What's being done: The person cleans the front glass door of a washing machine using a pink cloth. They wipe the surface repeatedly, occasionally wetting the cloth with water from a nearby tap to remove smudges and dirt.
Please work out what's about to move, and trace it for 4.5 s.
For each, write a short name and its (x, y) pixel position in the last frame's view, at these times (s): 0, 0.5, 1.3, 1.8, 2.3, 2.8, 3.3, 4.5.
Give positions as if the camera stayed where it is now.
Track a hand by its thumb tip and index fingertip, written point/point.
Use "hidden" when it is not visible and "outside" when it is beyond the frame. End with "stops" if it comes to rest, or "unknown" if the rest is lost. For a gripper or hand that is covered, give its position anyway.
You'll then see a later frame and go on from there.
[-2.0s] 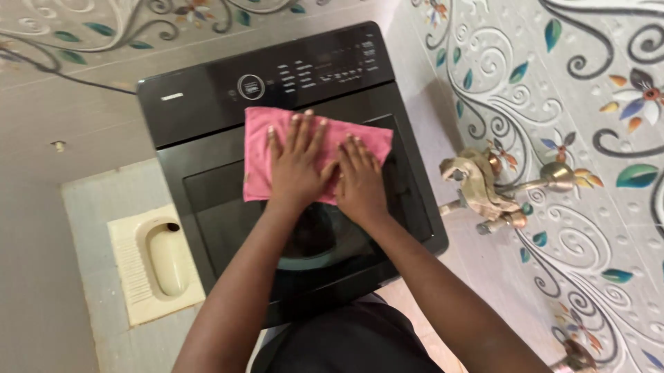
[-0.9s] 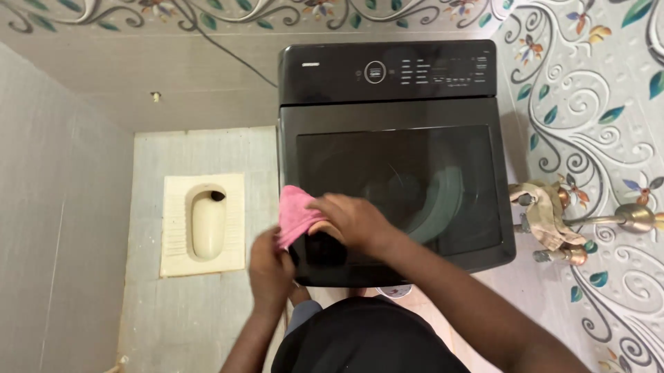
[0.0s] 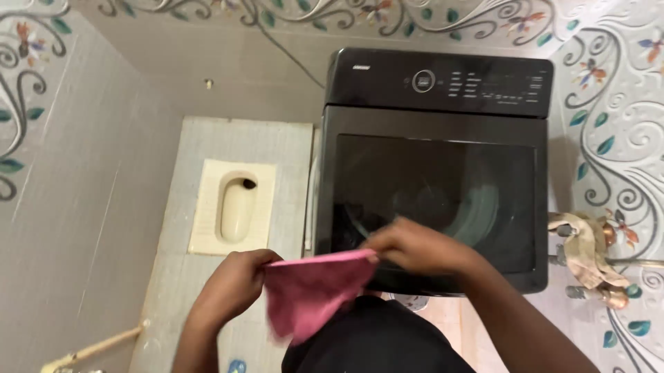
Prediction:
pink cloth: (314, 292) (446, 282) (451, 237) (449, 232) (459, 234) (458, 233) (458, 234) (323, 211)
left hand: (260, 272)/(276, 264) (390, 227)/(393, 225) (472, 257)/(491, 231) (494, 260)/(514, 231) (502, 262)/(522, 233) (500, 264)/(519, 233) (498, 263)/(520, 233) (309, 184)/(308, 183)
right hand: (378, 254)/(364, 254) (513, 267)/(499, 258) (564, 357)/(584, 368) outside outside outside outside (628, 227)/(618, 244)

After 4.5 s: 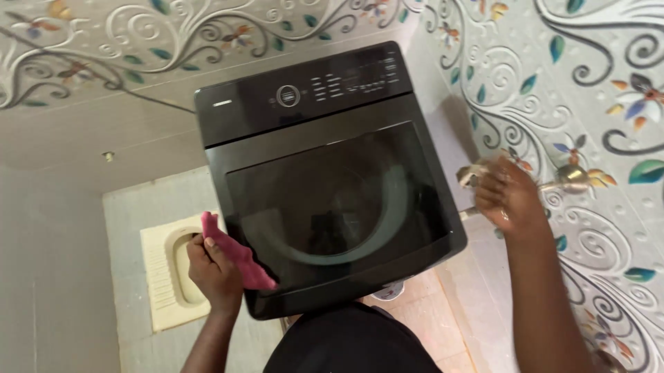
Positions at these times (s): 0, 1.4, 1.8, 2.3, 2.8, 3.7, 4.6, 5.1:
pink cloth: (237, 256) (199, 279) (226, 244) (235, 231) (276, 241) (365, 316) (335, 265) (337, 263)
left hand: (210, 237)/(213, 235) (178, 275)/(177, 269) (207, 246)/(200, 240) (221, 233)/(218, 226) (257, 243)/(257, 232) (296, 325)/(284, 325) (327, 266)/(326, 237) (319, 274)/(298, 247)
right hand: (506, 161)/(502, 179) outside (562, 253)/(573, 248) (582, 343)/(602, 344) (454, 273)/(446, 249) (420, 314)/(424, 295) (366, 286)/(374, 265) (367, 257)/(362, 232)

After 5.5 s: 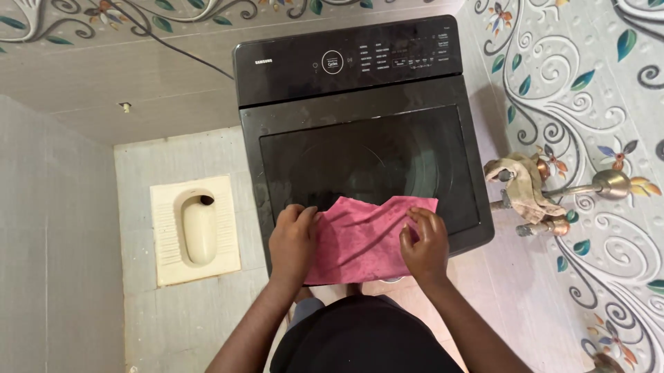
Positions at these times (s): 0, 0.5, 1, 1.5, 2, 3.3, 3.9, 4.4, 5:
pink cloth: (365, 240) (361, 241) (363, 236) (370, 213) (330, 241) (278, 160) (323, 137) (405, 111) (443, 179)
left hand: (316, 217)/(315, 210) (299, 218)/(294, 220) (359, 235)/(335, 203) (370, 218)/(342, 182) (333, 265)/(292, 238) (253, 169)/(246, 157) (309, 125)/(274, 98) (405, 110)/(380, 67) (452, 183)/(447, 142)
right hand: (407, 226)/(410, 214) (405, 235)/(409, 221) (366, 225)/(409, 201) (368, 202)/(405, 166) (323, 245)/(334, 196) (243, 157)/(237, 114) (322, 131)/(331, 90) (412, 99)/(443, 68) (467, 176)/(483, 151)

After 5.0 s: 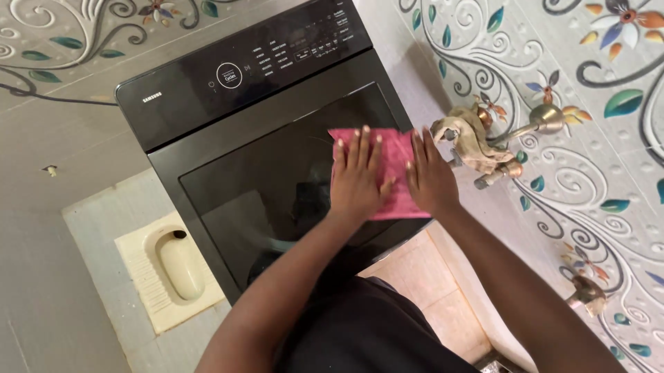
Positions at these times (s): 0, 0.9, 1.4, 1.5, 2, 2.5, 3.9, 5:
pink cloth: (386, 174) (268, 265) (252, 202) (259, 189) (322, 132) (382, 174) (255, 221) (197, 132)
left hand: (395, 177)/(377, 136) (266, 273)/(229, 245) (251, 203)/(199, 183) (262, 188)/(208, 165) (324, 133)/(276, 100) (386, 175)/(353, 137) (249, 246)/(214, 224) (218, 189)/(175, 178)
right hand: (410, 164)/(418, 133) (264, 267)/(251, 229) (255, 196)/(249, 155) (267, 182)/(262, 141) (332, 123)/(337, 81) (399, 162)/(415, 127) (244, 236)/(229, 201) (170, 147)/(139, 110)

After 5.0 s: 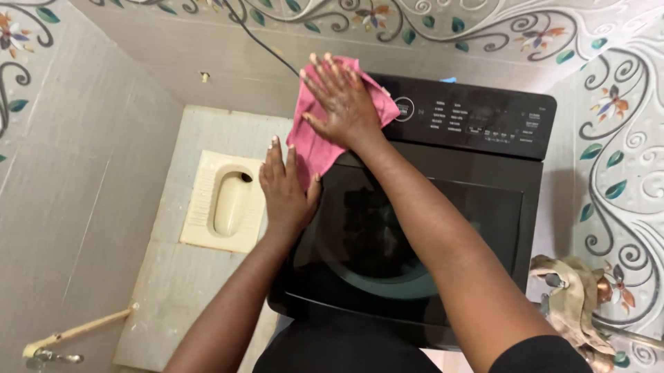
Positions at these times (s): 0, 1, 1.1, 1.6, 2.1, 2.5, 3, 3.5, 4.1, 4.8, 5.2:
pink cloth: (334, 116) (478, 109) (486, 109) (483, 137) (379, 155) (365, 177) (477, 166) (375, 124) (386, 225) (498, 150) (478, 113)
left hand: (316, 176)/(291, 145) (309, 168)/(282, 146) (311, 166)/(285, 145) (308, 165)/(278, 141) (308, 181)/(281, 159) (305, 181)/(281, 159) (308, 176)/(283, 153) (299, 175)/(282, 155) (299, 175)/(277, 151) (304, 174)/(282, 152) (308, 173)/(281, 150)
right hand: (304, 115)/(303, 68) (491, 85)/(520, 69) (517, 84)/(541, 72) (482, 140)/(535, 136) (346, 160)/(377, 131) (350, 191)/(367, 153) (473, 132)/(535, 123) (331, 112)/(372, 66) (360, 222)/(376, 184) (520, 107)/(570, 110) (460, 70)/(483, 63)

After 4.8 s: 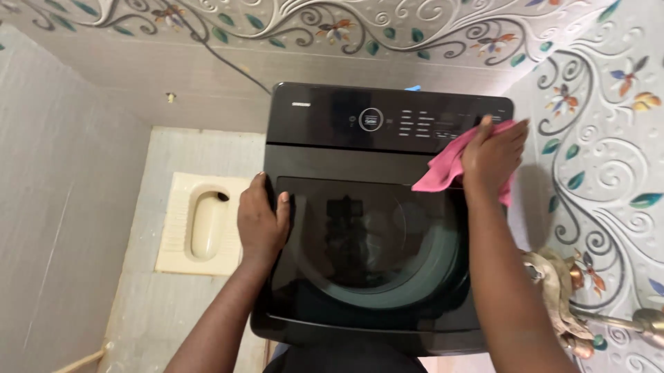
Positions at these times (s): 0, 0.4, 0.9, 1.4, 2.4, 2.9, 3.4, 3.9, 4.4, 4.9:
pink cloth: (469, 159) (449, 125) (320, 102) (297, 141) (470, 200) (467, 278) (394, 307) (267, 271) (277, 188) (295, 117)
left hand: (284, 193)/(260, 172) (288, 192)/(259, 171) (290, 189)/(259, 166) (280, 192)/(250, 172) (279, 193)/(260, 173) (268, 192)/(258, 173) (254, 189)/(254, 171) (190, 207)/(217, 191) (257, 259)/(237, 229) (272, 204)/(258, 185)
right hand: (486, 117)/(530, 119) (428, 85)/(449, 78) (272, 67)/(299, 68) (252, 166)/(250, 127) (482, 193)/(490, 167) (481, 280)/(493, 256) (367, 318)/(378, 284) (233, 279)/(237, 247) (249, 179)/(261, 174) (272, 92)/(285, 84)

